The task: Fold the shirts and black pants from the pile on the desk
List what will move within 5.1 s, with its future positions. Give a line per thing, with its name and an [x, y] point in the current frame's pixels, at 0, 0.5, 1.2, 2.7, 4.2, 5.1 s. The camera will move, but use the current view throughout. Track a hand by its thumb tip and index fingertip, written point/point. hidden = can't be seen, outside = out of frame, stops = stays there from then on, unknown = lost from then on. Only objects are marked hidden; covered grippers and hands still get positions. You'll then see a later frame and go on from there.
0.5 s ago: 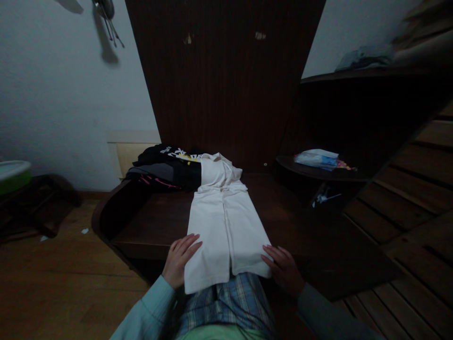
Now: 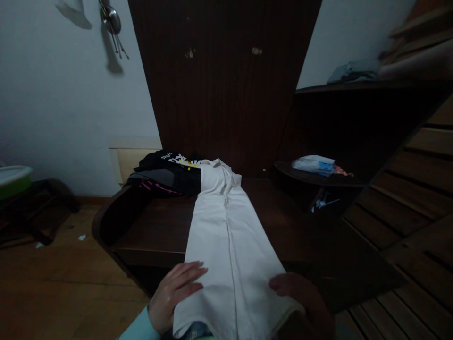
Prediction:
white shirt: [229, 241] [229, 231] [227, 212] stops
left hand: [196, 299]/[205, 288] [198, 269]/[203, 271] [207, 207]/[204, 201] [223, 211]/[221, 210] [223, 211]/[223, 210] [224, 206]/[222, 205]
right hand: [295, 315]/[278, 294] [286, 249]/[279, 256] [249, 208]/[248, 204] [228, 209]/[230, 209] [228, 208]/[230, 209] [225, 210]/[223, 204]

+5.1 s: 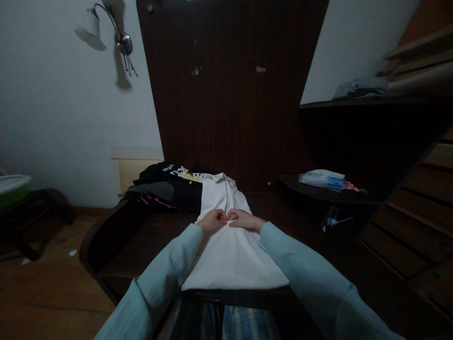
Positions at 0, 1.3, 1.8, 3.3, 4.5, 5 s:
white shirt: [229, 234] [234, 249] [236, 245] [237, 247] [233, 248] [230, 250]
left hand: [228, 225]/[226, 223] [235, 242]/[234, 237] [235, 235]/[235, 232] [235, 232]/[232, 235] [218, 240]/[214, 238] [227, 240]/[225, 237]
right hand: [229, 229]/[227, 222] [240, 243]/[239, 237] [258, 235]/[256, 230] [260, 233]/[260, 235] [230, 239]/[229, 236] [227, 239]/[230, 237]

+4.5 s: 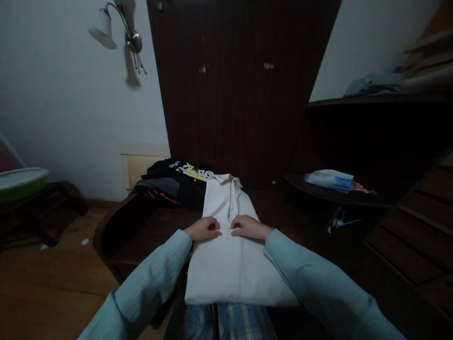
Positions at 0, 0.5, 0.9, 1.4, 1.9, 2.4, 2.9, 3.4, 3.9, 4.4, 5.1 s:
left hand: [220, 234]/[217, 232] [230, 235]/[228, 231] [229, 233]/[227, 230] [230, 231]/[227, 230] [228, 230]/[227, 228] [232, 230]/[231, 230] [233, 232]/[231, 230] [232, 234]/[231, 232] [233, 237]/[229, 235] [231, 231]/[231, 231] [235, 231]/[231, 229]
right hand: [233, 234]/[232, 231] [230, 234]/[233, 232] [233, 221]/[238, 226] [231, 226]/[237, 230] [230, 223]/[237, 229] [229, 225]/[233, 226] [229, 227]/[233, 228] [229, 227]/[233, 229] [230, 226]/[235, 229] [229, 224]/[233, 226] [230, 229]/[231, 230]

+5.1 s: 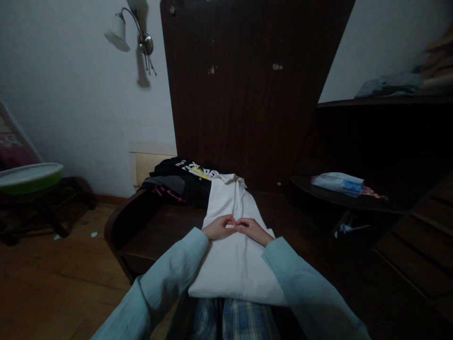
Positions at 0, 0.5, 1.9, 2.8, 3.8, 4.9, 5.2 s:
left hand: [239, 230]/[235, 228] [226, 234]/[228, 227] [207, 225]/[206, 225] [206, 224]/[205, 225] [206, 223]/[204, 225] [222, 242]/[224, 234] [241, 234]/[235, 232]
right hand: [234, 228]/[234, 229] [233, 232]/[234, 230] [236, 221]/[238, 224] [240, 219]/[244, 226] [264, 230]/[266, 232] [263, 225]/[265, 227] [235, 212]/[238, 219]

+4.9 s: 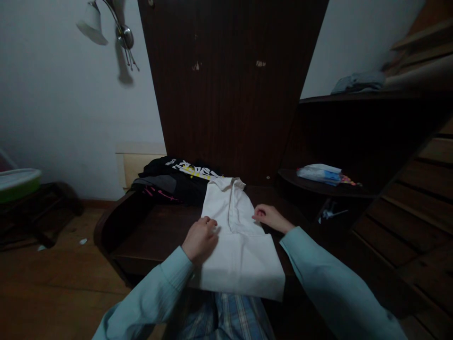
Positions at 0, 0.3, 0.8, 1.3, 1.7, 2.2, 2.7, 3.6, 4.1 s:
left hand: [215, 236]/[217, 229] [233, 227]/[228, 226] [228, 227]/[227, 228] [230, 227]/[231, 229] [231, 227]/[230, 228] [235, 227]/[232, 229] [233, 227]/[232, 230] [234, 229]/[236, 221] [238, 238]/[236, 225]
right hand: [253, 217]/[255, 219] [227, 207]/[230, 213] [226, 210]/[228, 213] [229, 209]/[230, 212] [230, 207]/[230, 209] [231, 205]/[234, 205] [233, 207]/[235, 209] [233, 202]/[230, 205] [228, 209]/[230, 211]

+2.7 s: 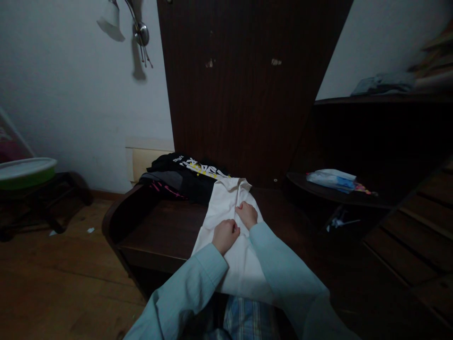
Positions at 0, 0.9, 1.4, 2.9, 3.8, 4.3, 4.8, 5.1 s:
white shirt: [239, 242] [238, 241] [239, 244] [231, 240] [238, 238] [240, 255] [244, 263] [241, 224]
left hand: [237, 228]/[236, 230] [238, 229]/[241, 222] [242, 239]/[239, 225] [211, 205]/[212, 205] [196, 298]/[195, 280] [198, 304]/[200, 315] [194, 300]/[193, 304] [205, 227]/[209, 234]
right hand: [238, 207]/[239, 210] [238, 202]/[235, 205] [232, 209]/[234, 211] [232, 212]/[234, 213] [291, 319]/[282, 300] [287, 311]/[278, 306] [307, 312]/[297, 312] [294, 235]/[288, 238]

